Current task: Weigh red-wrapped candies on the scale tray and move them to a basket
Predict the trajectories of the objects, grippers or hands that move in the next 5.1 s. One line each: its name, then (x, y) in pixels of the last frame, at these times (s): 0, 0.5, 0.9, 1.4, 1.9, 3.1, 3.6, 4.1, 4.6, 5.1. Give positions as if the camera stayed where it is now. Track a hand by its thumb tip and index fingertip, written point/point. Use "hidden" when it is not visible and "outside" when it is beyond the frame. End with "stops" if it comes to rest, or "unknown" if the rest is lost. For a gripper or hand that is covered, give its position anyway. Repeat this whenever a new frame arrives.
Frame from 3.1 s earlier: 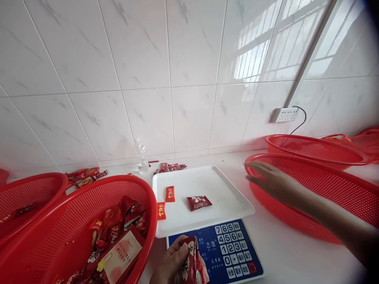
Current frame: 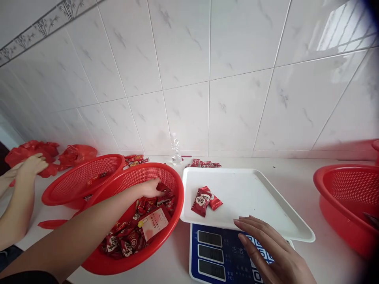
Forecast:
red candy packet with white label: hidden hidden hidden (187, 169) (203, 181) (198, 183) stops
red candy packet with white label: hidden hidden hidden hidden hidden hidden hidden hidden (157, 200) (170, 177)
right hand: (243, 242)/(235, 224) (241, 239)/(233, 224) (241, 237)/(233, 225) (245, 234)/(235, 226) (245, 233)/(234, 226) (242, 234)/(232, 225) (243, 238)/(234, 227) (243, 240)/(234, 227) (242, 238)/(233, 227) (244, 236)/(233, 227)

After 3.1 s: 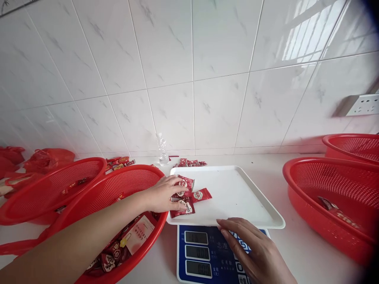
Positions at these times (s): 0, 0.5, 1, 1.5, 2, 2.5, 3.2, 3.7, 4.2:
red candy packet with white label: hidden hidden hidden (142, 206) (155, 180) (172, 187) (197, 198) (200, 193) (199, 193)
left hand: (187, 208)/(188, 191) (151, 197)/(151, 195) (147, 228)/(145, 214) (137, 214)/(143, 210) (151, 179)/(155, 176) (206, 196)/(203, 181) (193, 196)/(195, 193) (203, 197)/(202, 185) (142, 208)/(143, 201)
right hand: (225, 231)/(216, 224) (226, 235)/(218, 224) (226, 237)/(218, 225) (225, 235)/(217, 225) (226, 233)/(217, 226) (227, 232)/(216, 227) (225, 233)/(215, 226) (224, 234)/(215, 227) (224, 240)/(216, 228)

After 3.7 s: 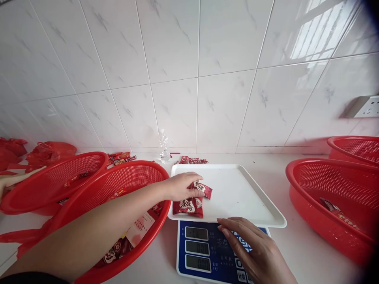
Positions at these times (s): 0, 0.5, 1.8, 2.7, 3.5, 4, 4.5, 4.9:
bunch of dark red candy packets: (192, 200) (190, 199) (190, 199) (202, 185) (143, 144) (82, 170) (74, 187) (74, 187)
left hand: (205, 193)/(204, 182) (143, 202)/(144, 196) (177, 182)/(177, 177) (216, 195)/(208, 178) (152, 138)/(150, 141) (91, 158)/(85, 159) (133, 217)/(144, 196) (154, 224)/(159, 206)

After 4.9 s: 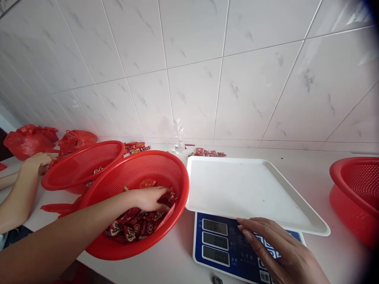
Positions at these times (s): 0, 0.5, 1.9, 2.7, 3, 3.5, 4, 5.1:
pink packet with yellow tag: (166, 216) (166, 216) (166, 216) hidden hidden hidden (154, 222) (238, 197)
left hand: (171, 212)/(175, 195) (168, 207)/(179, 193) (176, 185)/(175, 176) (166, 204)/(174, 198) (163, 230)/(182, 214) (167, 221)/(180, 215) (158, 221)/(167, 212) (211, 168)/(220, 165)

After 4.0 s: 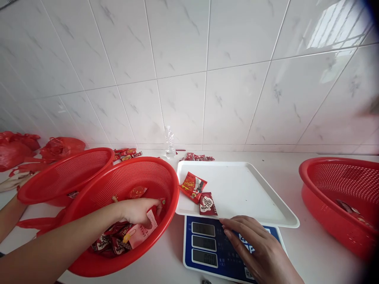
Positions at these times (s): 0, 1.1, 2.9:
pink packet with yellow tag: (143, 229) (219, 197) (219, 197)
left hand: (148, 229)/(157, 218) (198, 172)/(206, 169) unknown
right hand: (228, 233)/(220, 224) (229, 230)/(218, 224) (224, 230)/(215, 216)

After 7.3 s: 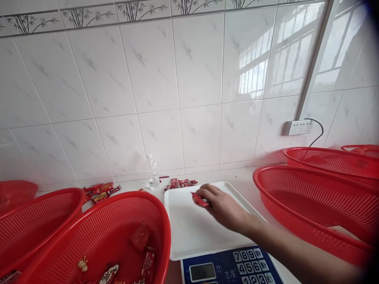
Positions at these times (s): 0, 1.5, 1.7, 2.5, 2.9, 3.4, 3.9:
small red candy with gold lettering: (200, 200) (204, 228) stops
red candy with white lettering: hidden hidden hidden (133, 253) (133, 253) (131, 252) (124, 250)
right hand: (203, 201)/(194, 196) (212, 237)/(201, 224) (225, 249)/(214, 237) (234, 255)/(222, 244) stops

